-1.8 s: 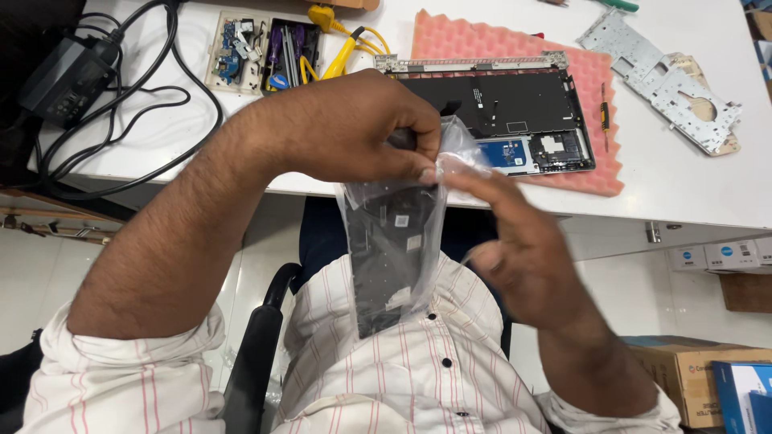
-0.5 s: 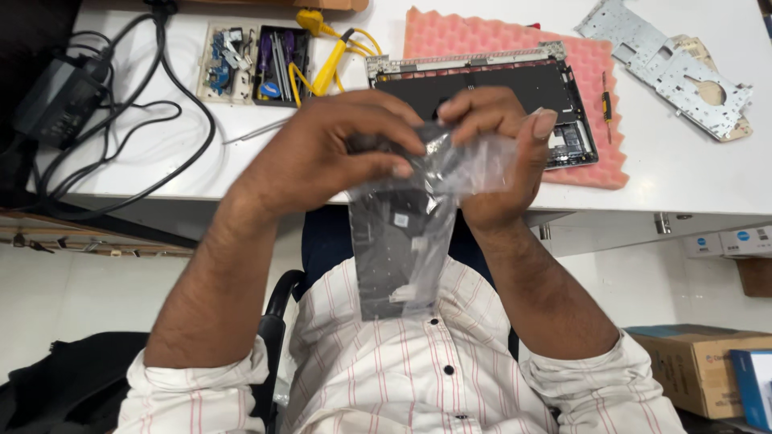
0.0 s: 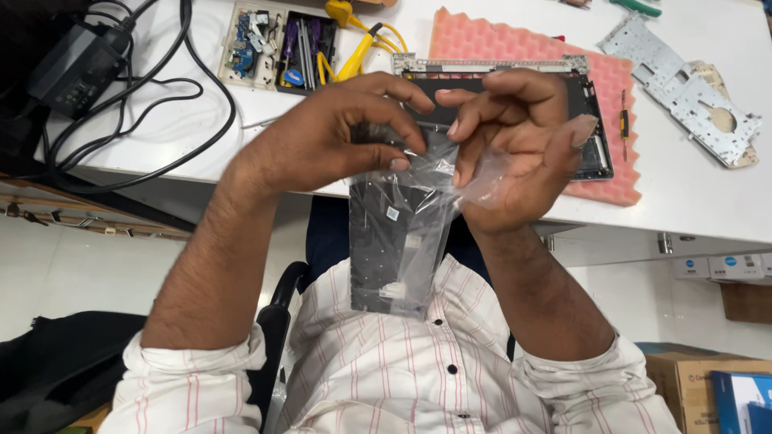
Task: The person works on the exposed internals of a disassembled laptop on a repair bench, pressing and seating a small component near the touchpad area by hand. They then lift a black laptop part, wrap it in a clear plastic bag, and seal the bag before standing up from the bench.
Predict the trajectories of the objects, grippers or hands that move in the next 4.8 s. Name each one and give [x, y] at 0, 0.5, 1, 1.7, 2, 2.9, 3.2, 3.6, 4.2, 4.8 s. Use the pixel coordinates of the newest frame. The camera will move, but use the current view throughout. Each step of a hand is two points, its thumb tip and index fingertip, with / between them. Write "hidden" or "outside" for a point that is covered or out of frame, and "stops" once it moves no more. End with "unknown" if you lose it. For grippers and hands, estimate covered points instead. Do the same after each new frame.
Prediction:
black laptop keyboard in clear plastic bag: [398, 223] [347, 232] [356, 229] [351, 231] [350, 233] [363, 246] [373, 244] [396, 241] [406, 226] [384, 240]
left hand: [402, 173]/[415, 153] [364, 167]/[367, 145] [343, 184]/[353, 124] [330, 199]/[344, 140] [330, 219]/[351, 155] [359, 211]/[355, 205] [387, 204]/[386, 200] [411, 231]/[403, 164] [419, 204]/[388, 138] [414, 193]/[428, 169]
right hand: [597, 138]/[499, 106] [460, 289]/[421, 234] [506, 217]/[465, 195] [424, 238]/[416, 220] [418, 254]/[393, 235] [457, 274]/[412, 249] [484, 191]/[428, 163] [524, 143]/[460, 136] [539, 100]/[474, 87] [714, 196]/[586, 151]

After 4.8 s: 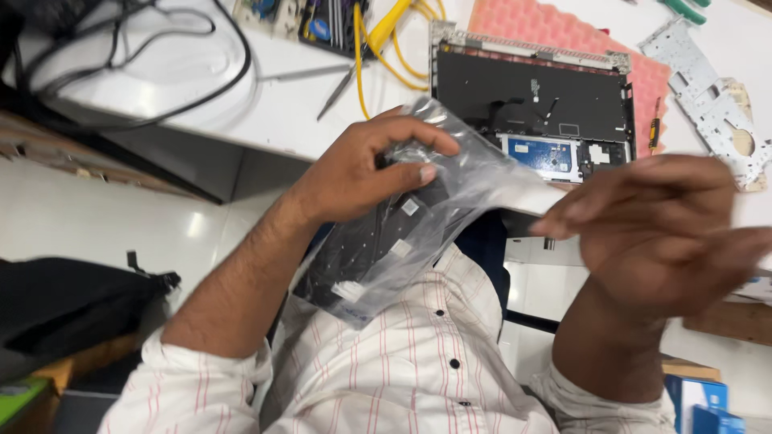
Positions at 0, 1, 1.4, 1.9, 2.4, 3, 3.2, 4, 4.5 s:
black laptop keyboard in clear plastic bag: [396, 223] [406, 248] [405, 249] [402, 258] [402, 262] [406, 261] [407, 260] [399, 264] [397, 262]
left hand: [435, 178]/[452, 154] [459, 213]/[493, 167] [459, 214]/[492, 167] [462, 225]/[496, 172] [464, 245]/[495, 174] [463, 237]/[491, 210] [461, 237]/[481, 206] [461, 240]/[476, 181] [459, 238]/[475, 179]
right hand: [762, 226]/[630, 159] [607, 163]/[613, 159] [569, 201]/[557, 190] [507, 232]/[500, 219] [516, 206]/[507, 207] [595, 174]/[592, 179] [577, 182]/[578, 177] [490, 239]/[500, 237] [531, 254]/[531, 241]

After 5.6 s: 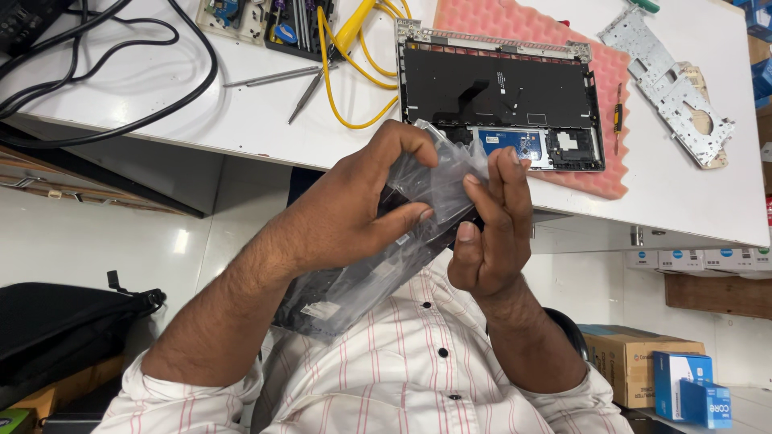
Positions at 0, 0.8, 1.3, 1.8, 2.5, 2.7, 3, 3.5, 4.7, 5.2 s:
black laptop keyboard in clear plastic bag: [384, 247] [385, 250] [384, 251] [382, 250] [383, 248] [382, 245] [383, 250] [384, 260] [375, 250] [428, 185]
left hand: [425, 215]/[425, 155] [410, 208]/[443, 197] [408, 204]/[444, 194] [438, 207]/[438, 191] [439, 201]/[440, 186] [436, 202]/[438, 185] [436, 215]/[428, 195] [433, 229]/[419, 205] [431, 222]/[426, 197] [370, 206]/[369, 167]
right hand: [476, 223]/[475, 178] [463, 265]/[547, 226] [458, 250]/[534, 202] [437, 261]/[490, 204] [480, 204]/[519, 141] [451, 224]/[476, 171] [481, 205]/[489, 192] [465, 190]/[477, 177] [456, 185]/[458, 178] [565, 131]/[542, 118]

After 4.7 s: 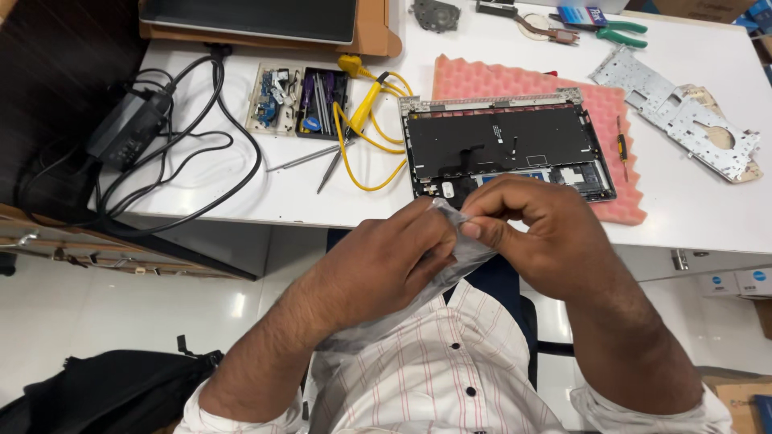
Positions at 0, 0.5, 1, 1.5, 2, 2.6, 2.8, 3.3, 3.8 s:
black laptop keyboard in clear plastic bag: [401, 295] [444, 231] [460, 240] [457, 207] [470, 180] [536, 120] [580, 65] [601, 77] [543, 108]
left hand: [449, 265]/[440, 243] [392, 256]/[389, 222] [385, 254]/[381, 221] [352, 176]/[328, 146] [342, 188]/[347, 198] [321, 176]/[303, 153] [320, 183]/[307, 162] outside/[434, 9] outside/[428, 7]
right hand: [468, 229]/[471, 222] [564, 168]/[542, 159] [572, 176]/[549, 189] [589, 202]/[567, 187] [594, 226]/[601, 226] [654, 140]/[639, 132] [682, 75]/[671, 72] [705, 79]/[689, 77] [633, 94]/[620, 97]

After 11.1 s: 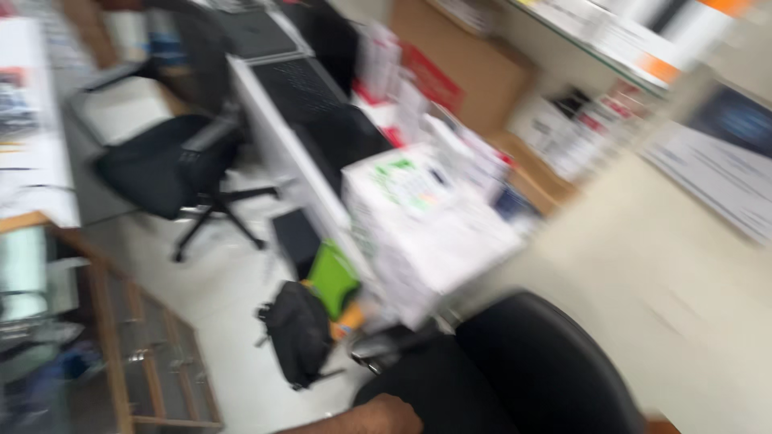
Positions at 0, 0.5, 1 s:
left hand: outside [284, 333]/[280, 320] [223, 209]/[221, 207]

